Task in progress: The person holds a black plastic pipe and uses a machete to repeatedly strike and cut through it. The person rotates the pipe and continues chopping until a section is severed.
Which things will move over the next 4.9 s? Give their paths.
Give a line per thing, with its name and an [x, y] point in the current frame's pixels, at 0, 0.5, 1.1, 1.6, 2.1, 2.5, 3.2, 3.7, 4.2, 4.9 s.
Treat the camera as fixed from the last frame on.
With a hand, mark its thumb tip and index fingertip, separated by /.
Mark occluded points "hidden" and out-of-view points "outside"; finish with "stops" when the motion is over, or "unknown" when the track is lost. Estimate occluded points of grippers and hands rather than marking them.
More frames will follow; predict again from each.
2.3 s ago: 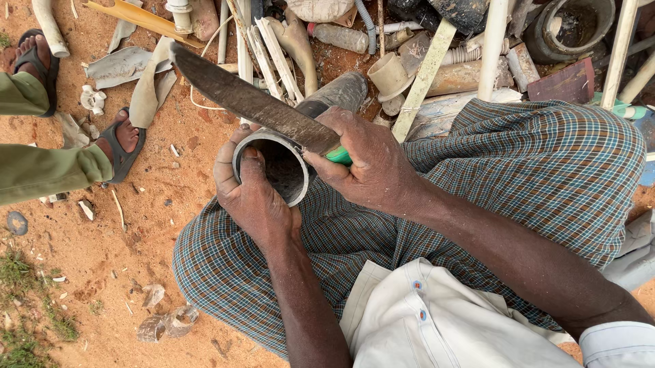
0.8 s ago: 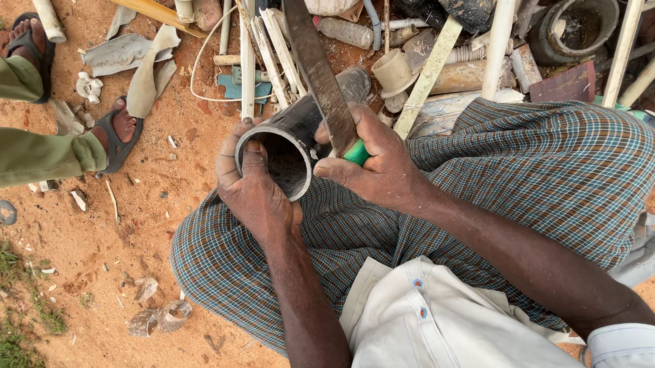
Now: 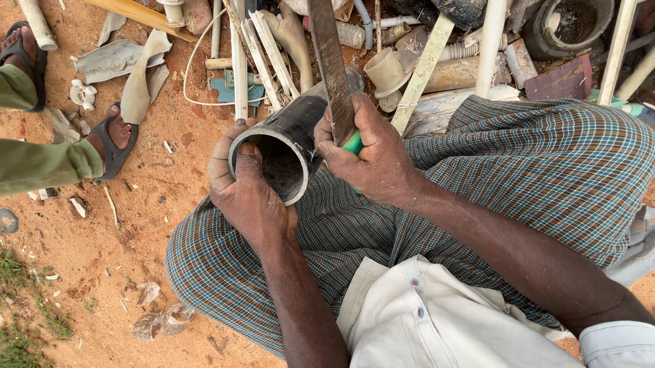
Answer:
black plastic pipe: [293, 133] [301, 127] [292, 132] [297, 132] [295, 134] [291, 131] [289, 133] [298, 134] [309, 127] [282, 104]
machete with green handle: [337, 87] [335, 82] [346, 64] [320, 85] [317, 105] [330, 92] [326, 107] [406, 73] [515, 27] [342, 163]
left hand: [246, 147]/[239, 128] [244, 141]/[235, 122] [232, 150]/[221, 135] [246, 144]/[239, 129] [242, 143]/[237, 130] [234, 146]/[223, 130] [232, 151]/[221, 135] [236, 154]/[227, 139] [249, 148]/[242, 131] [181, 111]/[196, 88]
right hand: [325, 144]/[330, 118] [342, 132]/[345, 105] [348, 115]/[352, 76] [332, 138]/[326, 102] [331, 162]/[323, 115] [335, 147]/[336, 101] [330, 145]/[332, 112] outside [474, 65]/[502, 37] [354, 170]/[350, 167]

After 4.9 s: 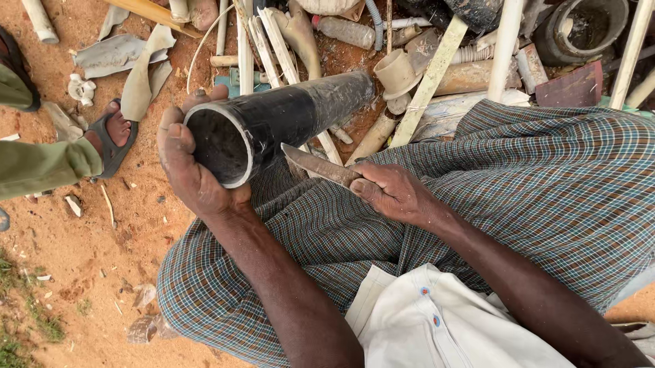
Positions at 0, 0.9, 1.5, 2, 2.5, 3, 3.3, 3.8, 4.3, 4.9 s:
black plastic pipe: [281, 118] [281, 109] [281, 107] [285, 112] [289, 109] [288, 123] [286, 115] [289, 109] [292, 71] [299, 62]
machete with green handle: [343, 176] [337, 157] [336, 155] [345, 164] [344, 170] [341, 180] [339, 165] [372, 144] [425, 40] outside
left hand: [175, 126]/[191, 101] [171, 118]/[189, 98] [169, 117]/[195, 91] [181, 116]/[194, 91] [179, 116]/[190, 93] [182, 114]/[204, 97] [185, 117]/[205, 98] [182, 102]/[199, 85] outside/[216, 3] outside
right hand: [355, 184]/[351, 179] [350, 170]/[347, 159] [349, 173]/[350, 167] [353, 170]/[355, 164] [353, 183]/[356, 180] [346, 180]/[353, 182] [351, 169]/[356, 179] [380, 157]/[379, 150] [462, 58]/[454, 34] [530, 6]/outside

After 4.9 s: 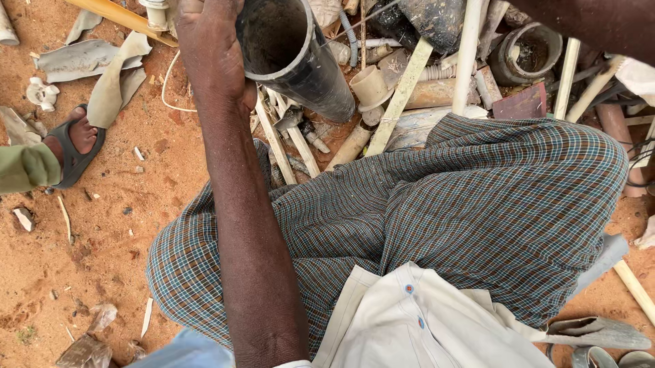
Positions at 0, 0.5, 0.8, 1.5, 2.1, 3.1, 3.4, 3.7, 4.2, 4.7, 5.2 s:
black plastic pipe: [303, 66] [304, 57] [305, 48] [303, 63] [307, 65] [308, 65] [310, 66] [324, 61] [296, 65] [298, 70] [302, 68]
machete with green handle: [394, 3] [402, 43] [408, 75] [433, 24] hidden [442, 9] [437, 8] [386, 42] [401, 103] [338, 146] [341, 142]
left hand: outside outside outside outside outside/[249, 6] outside/[249, 11] outside/[249, 25] outside/[274, 17] outside [205, 14]/[214, 2] [209, 13]/outside
right hand: [497, 35]/[470, 22] [483, 37]/[459, 32] [439, 64]/[430, 58] [456, 42]/[453, 18] unknown

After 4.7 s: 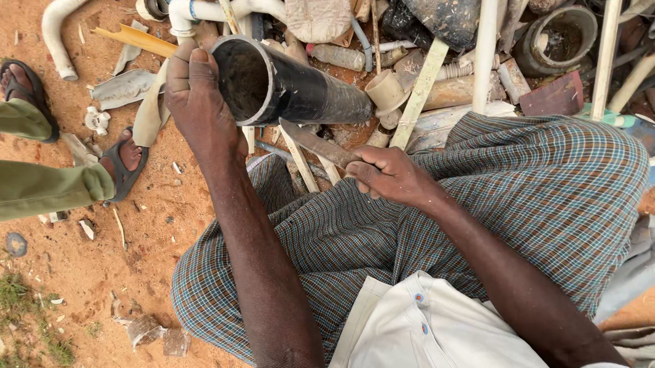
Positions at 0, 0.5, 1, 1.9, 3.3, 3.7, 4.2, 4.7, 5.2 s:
black plastic pipe: [293, 92] [296, 89] [292, 91] [299, 89] [311, 101] [314, 95] [328, 90] [307, 91] [313, 90]
machete with green handle: [343, 158] [345, 155] [346, 152] [367, 132] [441, 56] [445, 34] [369, 100] [402, 123] [383, 140]
left hand: [198, 54]/[206, 40] [201, 53]/[206, 35] [200, 56]/[204, 38] [208, 47]/[214, 30] [243, 30]/[260, 20] [247, 22]/[269, 33] [258, 5]/[268, 46] [229, 18]/[235, 63] [239, 30]/[258, 37]
right hand: [354, 167]/[358, 178] [350, 164]/[349, 174] [352, 160]/[357, 173] [369, 144]/[359, 141] [481, 70]/[447, 47] [488, 43]/[455, 23] [433, 81]/[411, 76] [417, 127]/[410, 121] [391, 160]/[385, 157]

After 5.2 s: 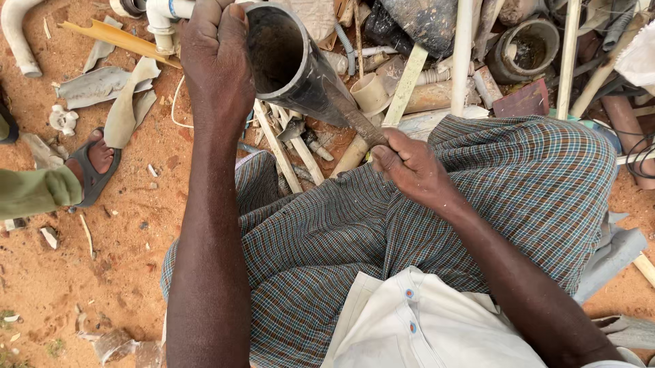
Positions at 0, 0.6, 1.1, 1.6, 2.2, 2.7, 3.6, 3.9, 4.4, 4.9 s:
black plastic pipe: [303, 77] [296, 79] [300, 82] [298, 83] [286, 91] [306, 123] [318, 133] [316, 135] [319, 126] [323, 145]
machete with green handle: [368, 131] [396, 82] [411, 81] [412, 68] [387, 94] [341, 159] [351, 155] [348, 155] [349, 133] [359, 165]
left hand: [232, 12]/[250, 22] [236, 8]/[247, 38] [271, 24]/[265, 23] [272, 20]/[268, 12] [237, 31]/[238, 48] [245, 98]/[254, 94] [265, 117]/[270, 101] [259, 118]/[269, 103] [275, 128]/[275, 114] [291, 134]/[281, 125]
right hand: [376, 150]/[370, 148] [413, 93]/[405, 82] [424, 94]/[415, 79] [415, 81]/[409, 71] [393, 117]/[394, 124] [341, 161]/[332, 165] [345, 159]/[338, 168] [346, 158]/[338, 169] [350, 168]/[343, 177] [352, 166]/[344, 180]

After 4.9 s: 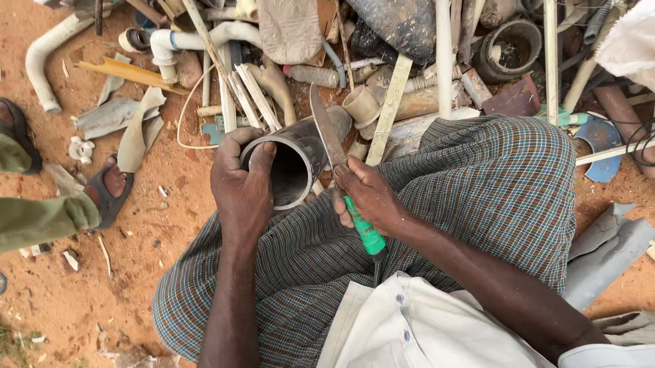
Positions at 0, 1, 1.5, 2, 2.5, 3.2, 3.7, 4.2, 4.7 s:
black plastic pipe: [300, 150] [301, 153] [304, 158] [309, 162] [295, 158] [298, 176] [309, 150] [311, 136] [311, 174]
machete with green handle: [340, 167] [319, 186] [334, 177] [344, 168] [339, 161] [333, 174] [352, 164] [357, 142] [347, 180]
left hand: [268, 143]/[259, 135] [265, 148]/[263, 142] [270, 147]/[272, 140] [278, 153]/[275, 141] [270, 160]/[262, 157] [265, 170]/[265, 164] [279, 140]/[276, 145] [308, 137]/[313, 120] [293, 204]/[288, 181]
right hand: [333, 168]/[328, 182] [324, 198]/[319, 208] [331, 183]/[327, 196] [336, 176]/[332, 191] [330, 179]/[324, 191] [329, 180]/[329, 193] [344, 161]/[345, 176] [354, 140]/[349, 149] [346, 179]/[341, 189]

